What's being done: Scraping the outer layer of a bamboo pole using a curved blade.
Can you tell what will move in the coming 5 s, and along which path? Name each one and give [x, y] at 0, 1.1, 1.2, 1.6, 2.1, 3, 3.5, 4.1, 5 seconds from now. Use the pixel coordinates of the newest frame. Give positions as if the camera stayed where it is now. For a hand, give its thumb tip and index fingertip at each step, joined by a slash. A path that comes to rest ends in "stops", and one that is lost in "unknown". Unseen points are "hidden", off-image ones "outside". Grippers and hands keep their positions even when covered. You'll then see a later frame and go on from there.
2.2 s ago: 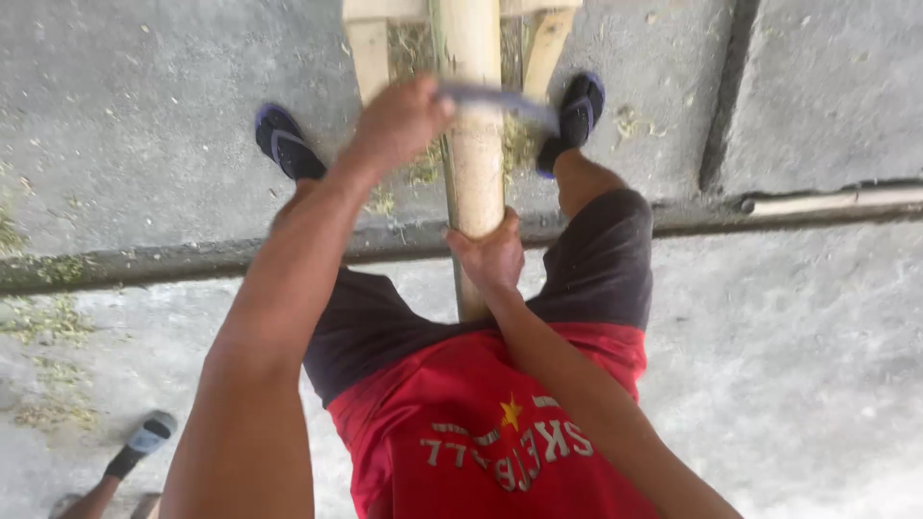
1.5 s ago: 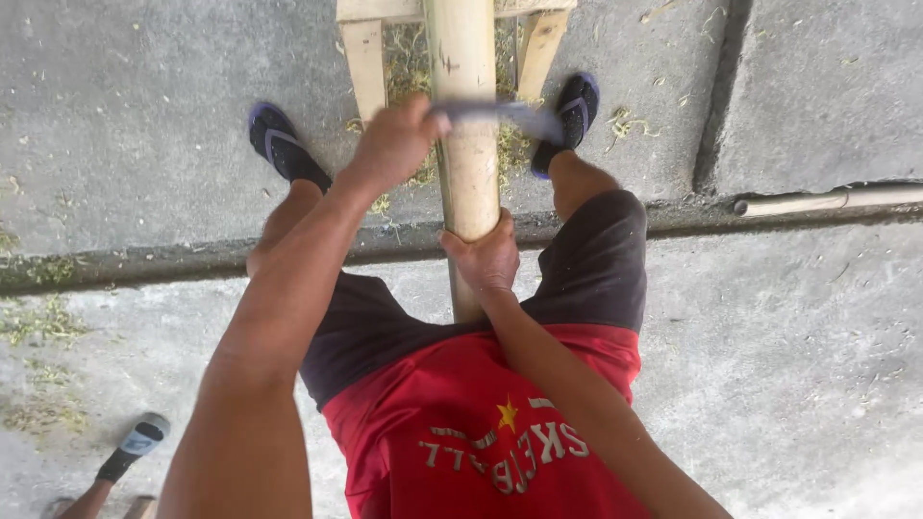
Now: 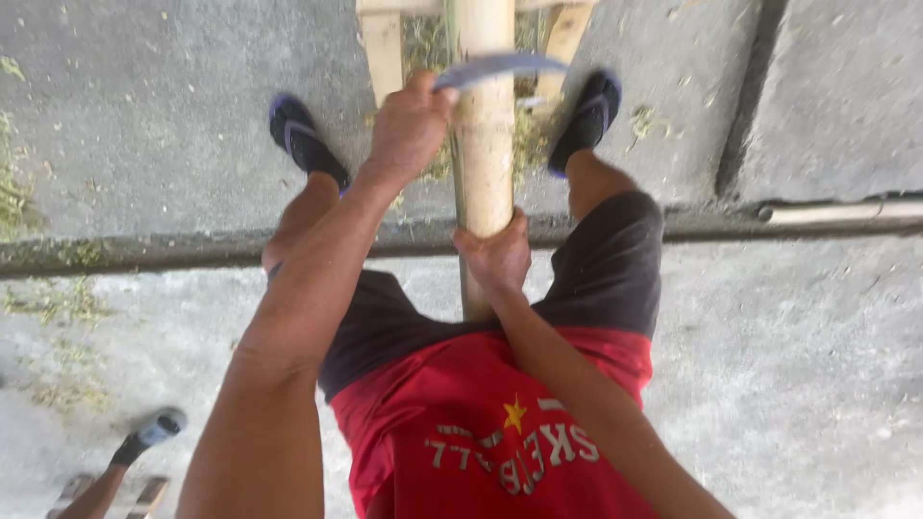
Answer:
curved metal blade: [493, 65] [508, 82] [495, 97] [503, 106] [496, 97] [493, 86] [496, 116] [477, 23] [508, 94]
left hand: [451, 93]/[444, 101] [442, 101]/[438, 108] [443, 101]/[442, 111] [441, 105]/[441, 114] [436, 114]/[436, 122] [446, 122]/[446, 135] [441, 123]/[436, 135] [440, 68]/[430, 69] [461, 109]/[449, 105]

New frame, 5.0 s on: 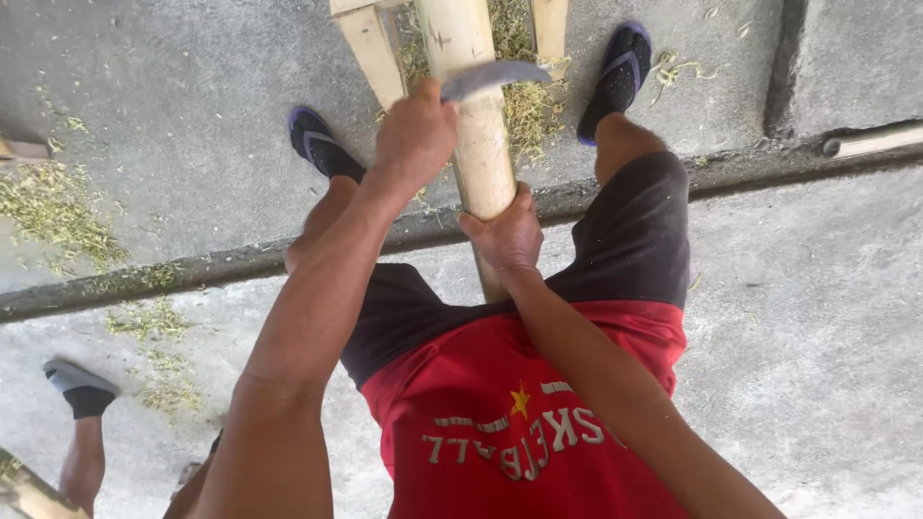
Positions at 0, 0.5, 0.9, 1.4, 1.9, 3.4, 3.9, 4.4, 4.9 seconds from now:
curved metal blade: [490, 74] [496, 71] [445, 12] [451, 0] [482, 39] [505, 82] stops
left hand: [445, 97]/[434, 95] [447, 89]/[432, 80] [441, 93]/[427, 89] [427, 76]/[414, 81] [452, 86]/[439, 88] [473, 121]/[460, 112] [464, 105]/[453, 101] [465, 107]/[450, 99] [462, 113]/[450, 109]

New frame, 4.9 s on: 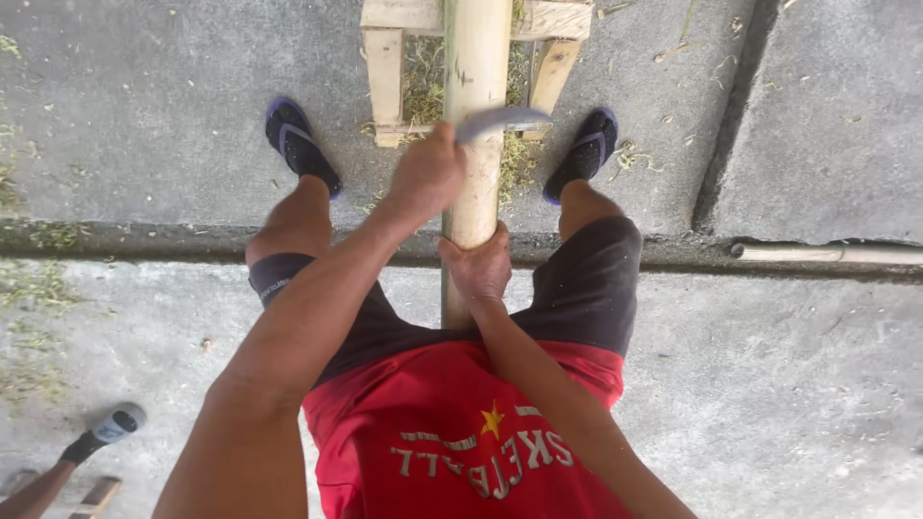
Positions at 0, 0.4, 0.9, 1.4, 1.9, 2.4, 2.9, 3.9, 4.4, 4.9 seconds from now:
curved metal blade: [499, 118] [501, 117] [479, 68] [504, 117] [491, 123] [493, 137] [484, 116] [487, 116] [501, 149] [495, 118]
left hand: [458, 140]/[446, 134] [462, 141]/[451, 137] [451, 135]/[436, 135] [474, 115]/[463, 113] [444, 126]/[432, 123] [458, 151]/[448, 148] [443, 128]/[432, 127] [445, 129]/[441, 136] [451, 150]/[452, 160] [454, 144]/[440, 151]
right hand: [437, 243]/[497, 223] [440, 242]/[499, 221] [440, 243]/[501, 222] [439, 242]/[495, 220] [439, 243]/[495, 222] [439, 243]/[499, 224] [436, 243]/[500, 223] [442, 245]/[505, 228] [439, 243]/[503, 226] [550, 126]/[558, 108]

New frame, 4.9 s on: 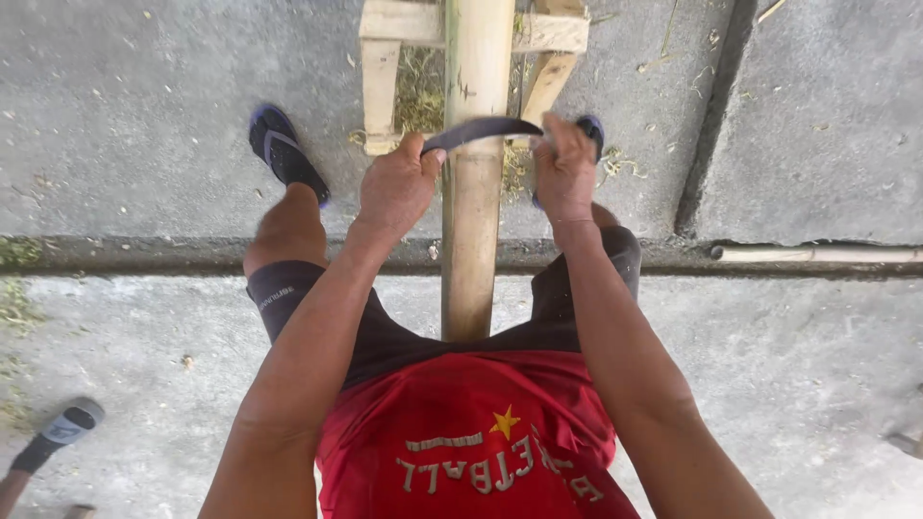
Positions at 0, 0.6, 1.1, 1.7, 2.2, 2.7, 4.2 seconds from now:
left hand: [442, 154]/[428, 161] [454, 152]/[439, 154] [459, 146]/[442, 139] [459, 144]/[442, 142] [458, 148]/[439, 146] [437, 133]/[421, 146] [437, 132]/[422, 146]
right hand: [536, 136]/[544, 119] [524, 127]/[517, 125] [518, 133]/[508, 137] [551, 123]/[530, 129] [524, 130]/[517, 131] [524, 109]/[526, 123] [531, 130]/[536, 144]

